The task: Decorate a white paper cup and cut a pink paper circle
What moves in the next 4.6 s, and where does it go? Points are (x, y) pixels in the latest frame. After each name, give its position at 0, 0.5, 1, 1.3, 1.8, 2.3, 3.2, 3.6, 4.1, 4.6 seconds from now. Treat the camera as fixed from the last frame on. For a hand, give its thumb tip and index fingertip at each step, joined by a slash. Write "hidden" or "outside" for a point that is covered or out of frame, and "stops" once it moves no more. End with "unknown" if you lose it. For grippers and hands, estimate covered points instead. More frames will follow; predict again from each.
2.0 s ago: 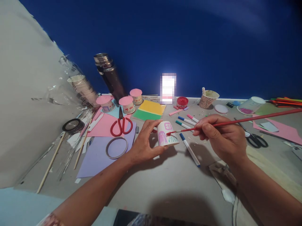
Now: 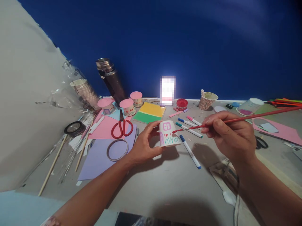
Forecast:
long red paintbrush: (237, 119) (238, 119) (240, 119) (240, 119) (239, 121) (243, 120) (243, 119) (243, 119) (245, 118) (246, 118)
right hand: (213, 120)/(206, 126) (211, 120)/(206, 126) (215, 119)/(208, 125) (215, 120)/(207, 126) (211, 122)/(205, 128) (218, 120)/(210, 125) stops

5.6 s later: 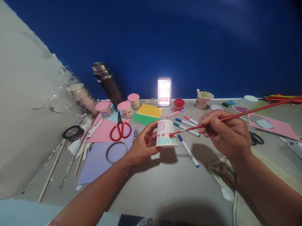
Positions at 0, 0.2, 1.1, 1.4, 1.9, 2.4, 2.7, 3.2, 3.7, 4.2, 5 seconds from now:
decorated white paper cup: (167, 134) (167, 134) (166, 134) (166, 134) (166, 135) (166, 134) (166, 134) (165, 134) (167, 134) (169, 140) (162, 134)
long red paintbrush: (236, 116) (238, 114) (236, 119) (236, 118) (237, 118) (238, 118) (239, 117) (241, 116) (195, 154) (184, 154) (220, 126)
left hand: (165, 149)/(162, 123) (165, 150)/(162, 123) (164, 151)/(163, 122) (163, 151)/(162, 123) (163, 151)/(162, 123) (164, 151)/(162, 123) (164, 151)/(162, 123) (163, 151)/(162, 123) (165, 152)/(162, 122) (166, 154)/(168, 126) (162, 147)/(160, 124)
right hand: (212, 117)/(205, 124) (216, 115)/(208, 122) (212, 120)/(206, 123) (211, 121)/(206, 123) (214, 119)/(208, 122) (215, 118)/(210, 121) (216, 119)/(210, 122) (218, 116)/(212, 119) (174, 154)/(174, 121) (173, 153)/(168, 131) (196, 128)/(188, 131)

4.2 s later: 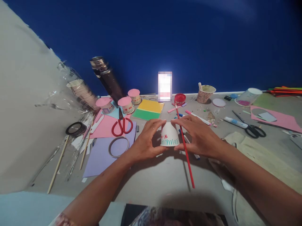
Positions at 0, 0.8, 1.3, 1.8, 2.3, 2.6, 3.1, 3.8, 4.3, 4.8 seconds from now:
decorated white paper cup: (169, 134) (163, 128) (164, 130) stops
long red paintbrush: (185, 147) (222, 118) (223, 118) (224, 116) (226, 115) (227, 115) (227, 116) (229, 114) stops
left hand: (167, 148)/(168, 121) (163, 141)/(161, 119) (164, 143)/(162, 120) stops
right hand: (174, 147)/(169, 125) (197, 121)/(188, 125) (195, 122)/(186, 126) (197, 121)/(189, 126) (198, 119)/(189, 124) (197, 119)/(189, 124) (195, 120)/(187, 129) (201, 118)/(192, 123) (199, 121)/(190, 127) (200, 119)/(191, 124)

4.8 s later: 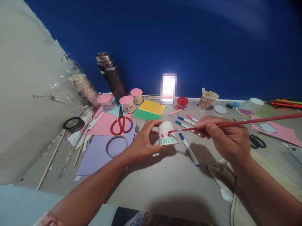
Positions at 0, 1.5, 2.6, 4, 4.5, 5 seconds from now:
long red paintbrush: (237, 123) (240, 119) (241, 120) (243, 118) (243, 117) (245, 117)
right hand: (205, 124)/(195, 129) (208, 120)/(198, 127) (210, 122)/(199, 127) (212, 119)/(201, 126) (213, 119)/(202, 126) (218, 115)/(206, 122)

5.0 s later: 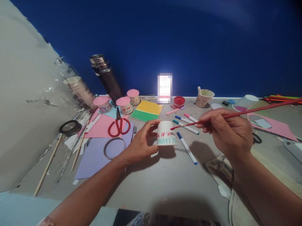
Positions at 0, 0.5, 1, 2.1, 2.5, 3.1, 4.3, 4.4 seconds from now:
long red paintbrush: (238, 114) (205, 147) (192, 148) (224, 125) (225, 124) (226, 124) (228, 122) (228, 121)
right hand: (212, 113)/(201, 121) (176, 148)/(176, 117) (172, 149)/(170, 122) (197, 124)/(192, 129) (199, 123)/(193, 129) (196, 124)/(191, 131) stops

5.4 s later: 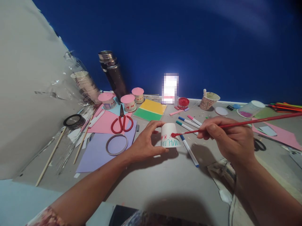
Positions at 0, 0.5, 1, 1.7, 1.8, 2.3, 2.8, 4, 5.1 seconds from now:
long red paintbrush: (238, 124) (239, 124) (239, 125) (242, 124) (242, 124) (244, 120) (243, 121) (244, 120) (251, 118)
right hand: (206, 124)/(200, 132) (207, 123)/(200, 132) (204, 125)/(198, 134) (211, 122)/(203, 130) (211, 122)/(203, 130) (218, 117)/(209, 125) (212, 120)/(203, 129) (216, 119)/(207, 127) (217, 119)/(207, 127)

